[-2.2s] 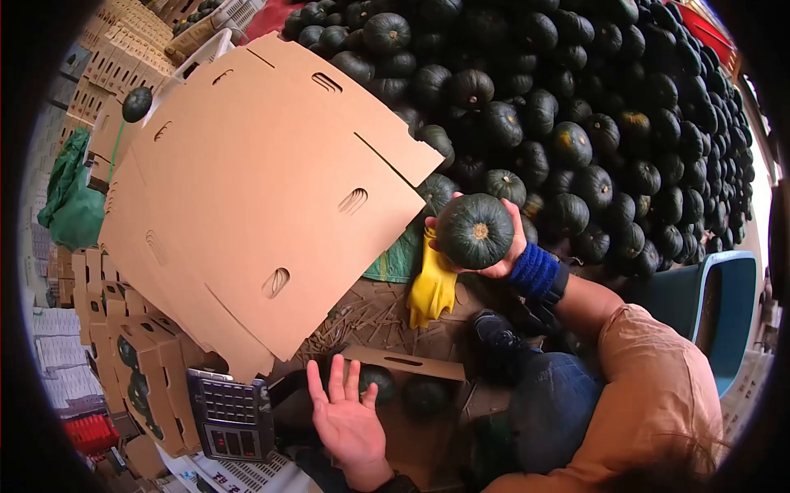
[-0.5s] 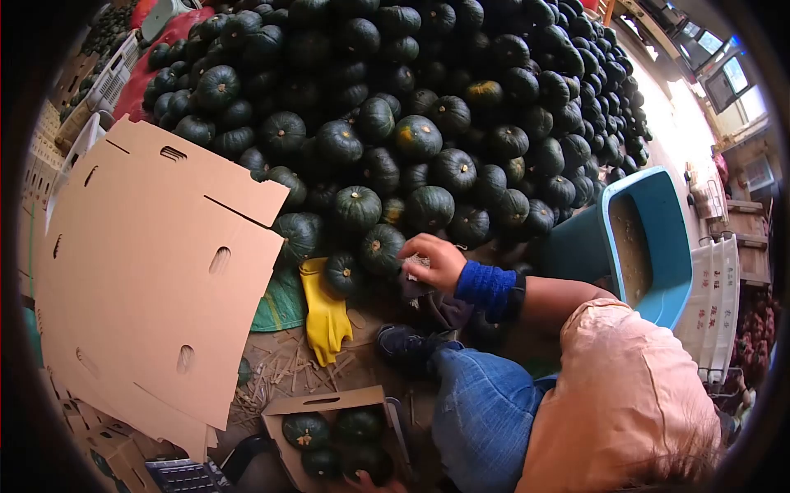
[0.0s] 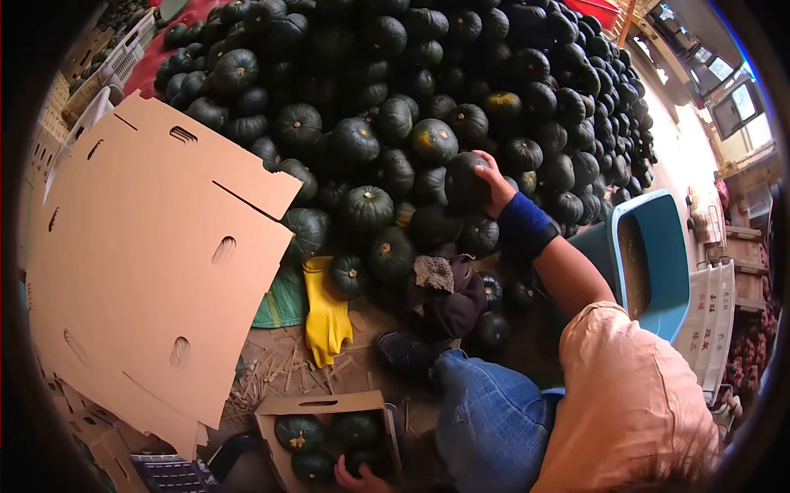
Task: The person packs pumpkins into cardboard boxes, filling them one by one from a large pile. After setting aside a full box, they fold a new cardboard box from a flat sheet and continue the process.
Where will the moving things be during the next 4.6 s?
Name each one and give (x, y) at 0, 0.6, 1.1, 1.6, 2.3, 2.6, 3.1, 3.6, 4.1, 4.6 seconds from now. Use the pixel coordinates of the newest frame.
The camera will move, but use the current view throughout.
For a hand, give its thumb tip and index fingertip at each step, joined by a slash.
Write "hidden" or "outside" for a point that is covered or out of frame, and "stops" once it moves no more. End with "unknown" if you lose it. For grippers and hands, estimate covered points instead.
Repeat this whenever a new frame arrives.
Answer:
cardboard box: (328, 444) (328, 444) (328, 444) (328, 444) (328, 444) (328, 444) (346, 456) outside outside outside
dark green pumpkin: (312, 468) (312, 468) (312, 468) (312, 468) (312, 468) (312, 468) (319, 473) outside hidden hidden
dark green pumpkin: (364, 466) (364, 466) (364, 466) (364, 466) (364, 466) (364, 466) (370, 471) outside hidden hidden
dark green pumpkin: (468, 180) (346, 453) outside outside outside outside outside outside hidden hidden
dark green pumpkin: hidden hidden (489, 176) (329, 304) outside outside outside hidden hidden hidden
foldable cardboard box: (154, 259) (154, 259) (154, 259) (154, 259) (154, 259) (154, 259) (154, 259) (154, 259) (154, 259) (112, 254)
left hand: (360, 465)/(341, 456) (353, 470)/(316, 458) outside/(348, 489) (348, 483)/(321, 474) outside outside outside outside outside outside
right hand: (475, 169)/(464, 154) (405, 347)/(382, 347) (485, 172)/(479, 160) (331, 267)/(300, 299) (335, 386)/(324, 381) (335, 372)/(330, 365) (350, 439)/(313, 410) unknown

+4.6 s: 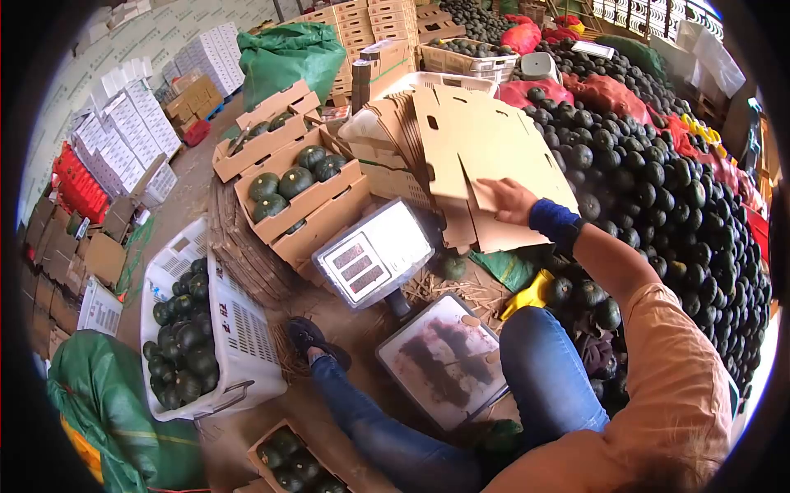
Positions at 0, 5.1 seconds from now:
foldable cardboard box: (491, 158) (469, 402)
left hand: (305, 492)/(299, 492) (326, 484)/(338, 467)
right hand: (501, 214)/(480, 182) (608, 461)/(577, 471)

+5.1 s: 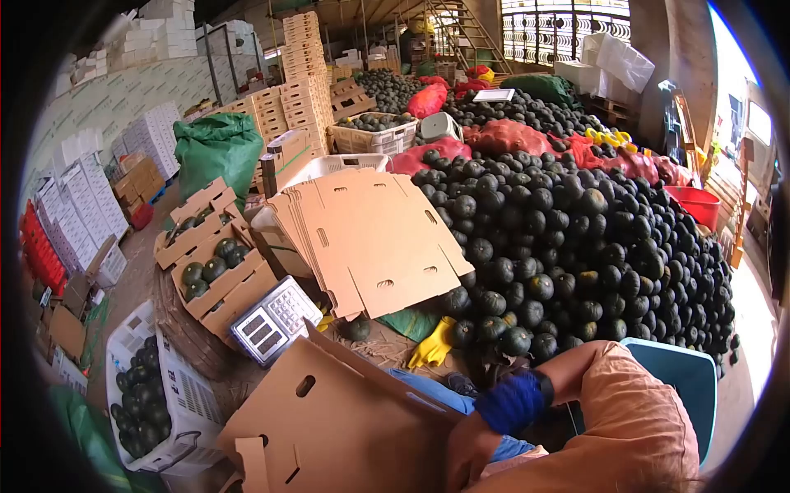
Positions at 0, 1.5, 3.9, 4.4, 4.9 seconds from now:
foldable cardboard box: (339, 425) (395, 473) (361, 398) (389, 362) (389, 362)
left hand: outside/(261, 488) (306, 476)/(286, 460) (394, 440)/(392, 439) unknown
right hand: (471, 471)/(440, 481) (352, 403)/(338, 392) (490, 308)/(478, 301) unknown

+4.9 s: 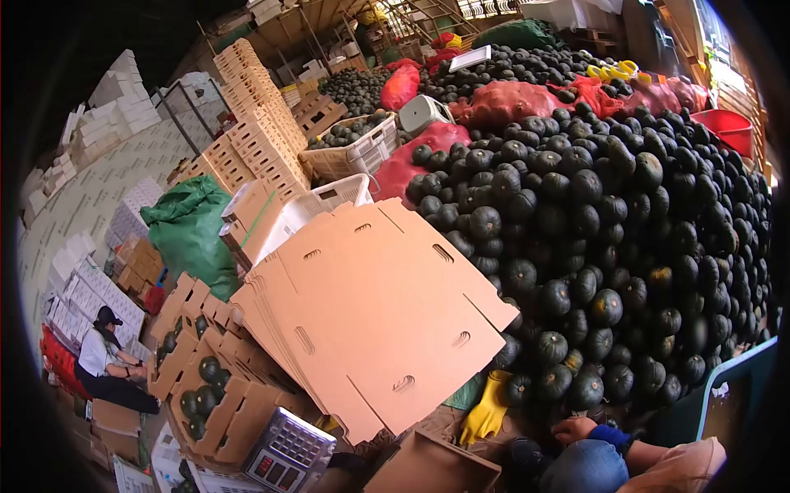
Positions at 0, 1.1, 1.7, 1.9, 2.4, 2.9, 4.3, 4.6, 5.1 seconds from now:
green pumpkin with yellow patch: hidden (648, 290) (409, 468) (413, 467) (420, 456) stops
dark green pumpkin: hidden hidden (587, 278) (579, 285) (515, 379) (443, 472) (459, 472) stops
dark green pumpkin: hidden hidden hidden hidden hidden hidden (603, 366) (506, 445) outside
left hand: outside/(464, 492) (480, 470)/(483, 461) (376, 479)/(403, 451) (394, 472)/(402, 461) (448, 449)/(418, 438) (407, 470)/(433, 448) (476, 468)/(469, 458) (499, 457)/(473, 442) outside
right hand: (557, 439)/(553, 433) (659, 286)/(652, 289) (586, 281)/(580, 265) (579, 286)/(575, 273) (543, 360)/(516, 352) (541, 342)/(537, 337) (626, 348)/(598, 344) (572, 426)/(556, 421) (648, 370)/(657, 361)

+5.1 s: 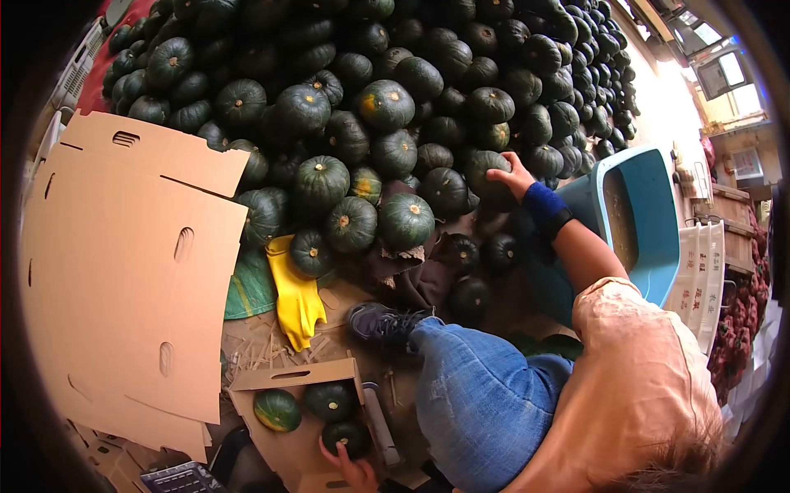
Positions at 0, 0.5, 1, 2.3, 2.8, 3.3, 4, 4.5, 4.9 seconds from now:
dark green pumpkin: (489, 174) (308, 382) (292, 448) stops
dark green pumpkin: hidden hidden hidden (324, 418) (312, 464) stops
dark green pumpkin: hidden hidden hidden hidden (459, 177) (312, 471) (343, 491) outside (360, 479)
left hand: (337, 445)/(323, 435) (302, 402)/(290, 366) (275, 473)/(266, 435) (294, 458)/(291, 417) (318, 462)/(293, 481) (313, 489)/(281, 457) (345, 491)/outside outside outside/(346, 485)
right hand: (487, 171)/(494, 157) (369, 293)/(352, 290) (494, 175)/(497, 155) (454, 180)/(455, 155) (454, 168)/(461, 150) (355, 299)/(341, 297) (388, 308)/(376, 299) (341, 356)/(328, 337) (310, 399)/(290, 377)

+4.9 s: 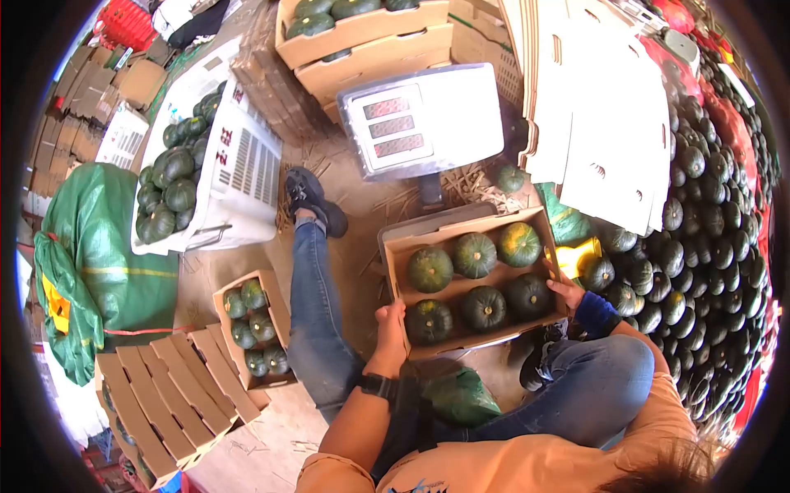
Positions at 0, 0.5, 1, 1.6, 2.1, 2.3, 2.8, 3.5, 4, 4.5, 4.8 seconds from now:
foldable cardboard box: (475, 281) (438, 332) (227, 349) (234, 356) stops
green pumpkin with yellow patch: (518, 244) (467, 262) (204, 302) (225, 302) stops
dark green pumpkin: (528, 296) (521, 309) (225, 302) (237, 302) (245, 303) (245, 303) (245, 303) (245, 303) (245, 303) (245, 303) hidden
dark green pumpkin: (483, 308) (469, 343) (235, 347) (246, 344) (254, 342) (254, 342) (254, 342) (254, 342) (254, 342) (254, 342) hidden
dark green pumpkin: (474, 254) (420, 296) (209, 339) (222, 339) (231, 339) (231, 339) (231, 339) (231, 339) (231, 339) (231, 339) hidden
dark green pumpkin: (430, 267) (377, 328) (218, 378) (230, 376) (240, 374) (240, 374) (240, 374) (240, 374) (240, 374) (240, 374) hidden
dark green pumpkin: (430, 322) (409, 392) (243, 390) (255, 383) (264, 378) (264, 378) (264, 378) (264, 378) (264, 378) (264, 378) hidden
foldable cardboard sheet: (605, 117) (605, 117) (605, 117) (626, 106) (565, 253) (489, 323) (452, 460) (403, 446) (392, 382) (418, 363) (408, 412)
left hand: (396, 296)/(397, 302) (357, 416)/(353, 397) (238, 414)/(232, 398) (245, 370)/(244, 367) (354, 412)/(283, 364) (288, 428)/(277, 380) (202, 425)/(206, 394) outside (326, 471)/(282, 446) (388, 462)/(397, 443) (200, 429)/(188, 365)
right hand: (548, 282)/(543, 261) (542, 264)/(526, 255) (461, 267)/(428, 225) (577, 211)/(577, 156) (562, 456)/(542, 450) outside (654, 373)/(695, 308) (604, 444)/(607, 430) (607, 405)/(629, 379) (530, 438)/(518, 421) (518, 479)/(492, 470)

